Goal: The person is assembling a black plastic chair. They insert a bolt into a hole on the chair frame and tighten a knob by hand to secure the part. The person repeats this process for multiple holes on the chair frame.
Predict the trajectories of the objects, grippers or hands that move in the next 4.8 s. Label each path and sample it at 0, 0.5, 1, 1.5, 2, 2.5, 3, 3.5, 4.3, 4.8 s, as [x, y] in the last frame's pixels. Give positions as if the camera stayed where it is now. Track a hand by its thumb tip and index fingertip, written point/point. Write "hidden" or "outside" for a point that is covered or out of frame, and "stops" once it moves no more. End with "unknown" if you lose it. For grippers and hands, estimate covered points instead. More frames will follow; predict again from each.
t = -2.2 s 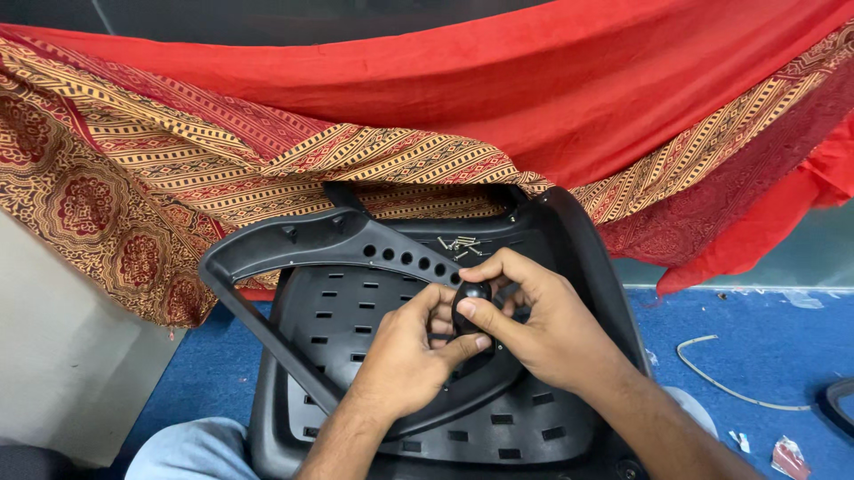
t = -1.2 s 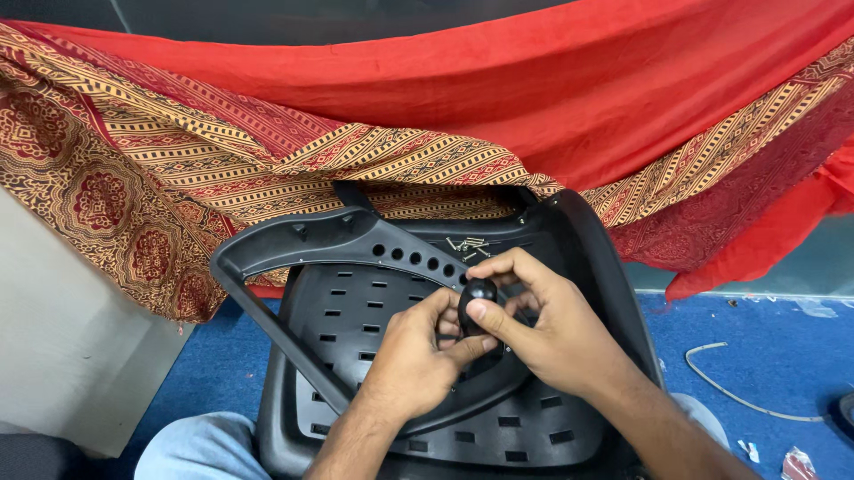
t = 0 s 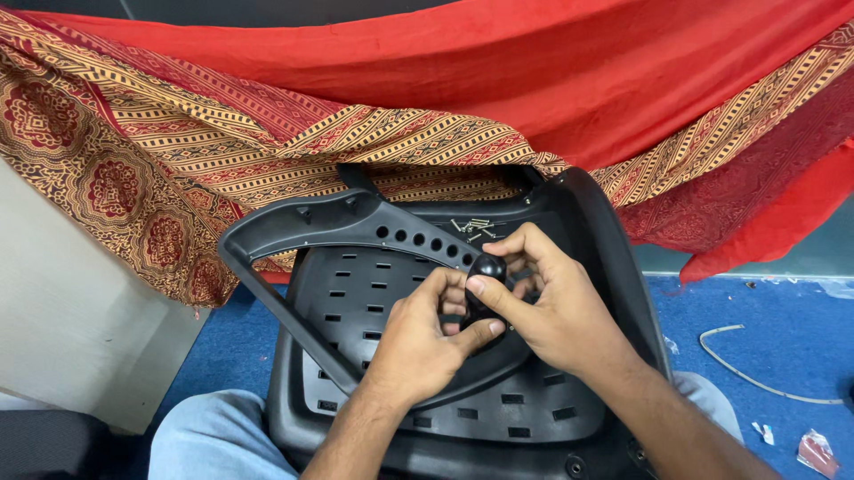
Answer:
left hand: [499, 330]/[477, 298] [487, 324]/[479, 306] [495, 326]/[473, 309] [499, 326]/[472, 299] [488, 322]/[476, 304] [494, 324]/[475, 303] [498, 333]/[474, 306] [492, 326]/[464, 323] [490, 325]/[478, 307] [489, 326]/[475, 309]
right hand: [475, 287]/[489, 262] [477, 283]/[471, 263] [470, 291]/[479, 260] [469, 287]/[477, 261] [474, 285]/[471, 259] [471, 288]/[482, 262] [471, 289]/[479, 260] [473, 292]/[470, 256] [472, 295]/[473, 258] [473, 293]/[483, 254]

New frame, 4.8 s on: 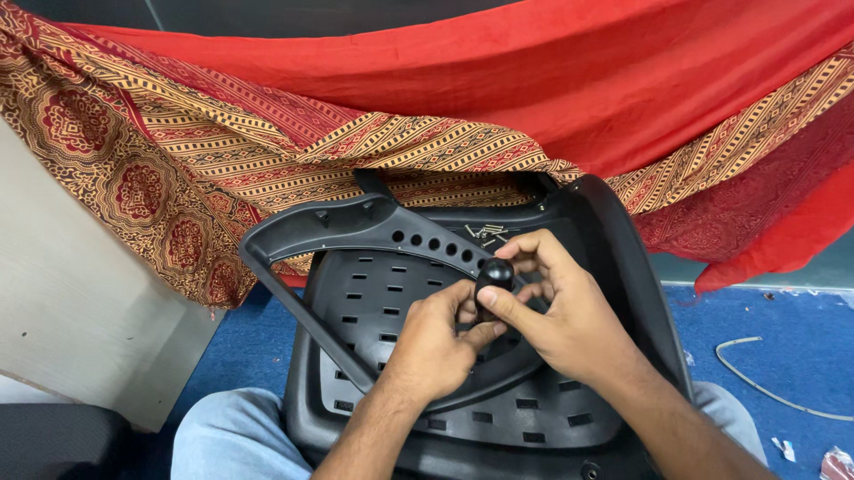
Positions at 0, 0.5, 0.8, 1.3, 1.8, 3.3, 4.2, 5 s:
left hand: [501, 329]/[487, 312] [513, 327]/[483, 315] [504, 324]/[491, 313] [512, 328]/[490, 304] [505, 323]/[491, 317] [493, 324]/[494, 302] [492, 324]/[483, 311] [502, 332]/[473, 302]
right hand: [485, 296]/[496, 258] [485, 293]/[505, 264] [495, 291]/[499, 255] [483, 299]/[486, 263] [497, 288]/[495, 257] [490, 288]/[482, 255] [497, 282]/[485, 250] [476, 293]/[490, 259]

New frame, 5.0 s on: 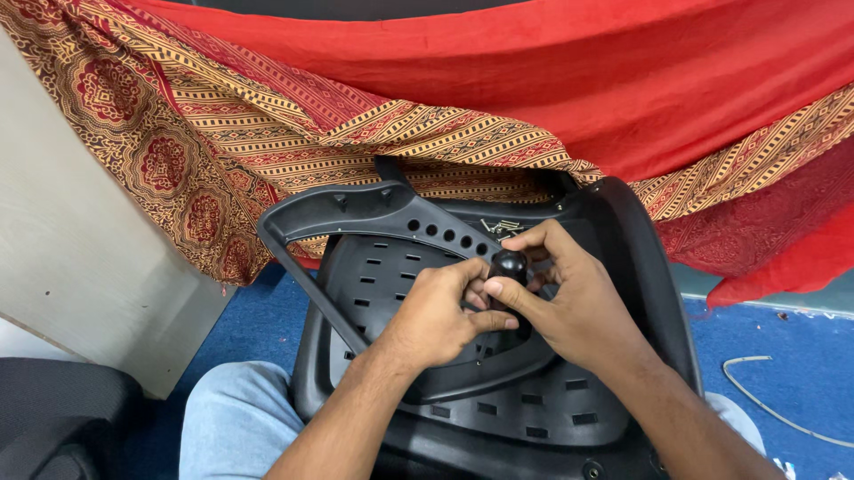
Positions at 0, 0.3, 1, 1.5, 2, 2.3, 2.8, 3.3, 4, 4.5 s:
left hand: [517, 327]/[489, 296] [508, 320]/[495, 301] [516, 317]/[502, 287] [523, 315]/[489, 291] [514, 308]/[510, 275] [527, 315]/[510, 275] [522, 316]/[508, 287] [514, 307]/[503, 277] [516, 306]/[508, 275] [524, 315]/[496, 275]
right hand: [493, 286]/[510, 253] [507, 273]/[501, 248] [508, 270]/[501, 237] [495, 271]/[513, 250] [518, 265]/[514, 243] [509, 268]/[518, 249] [518, 262]/[517, 248] [519, 268]/[503, 243] [516, 267]/[508, 238] [504, 267]/[514, 248]

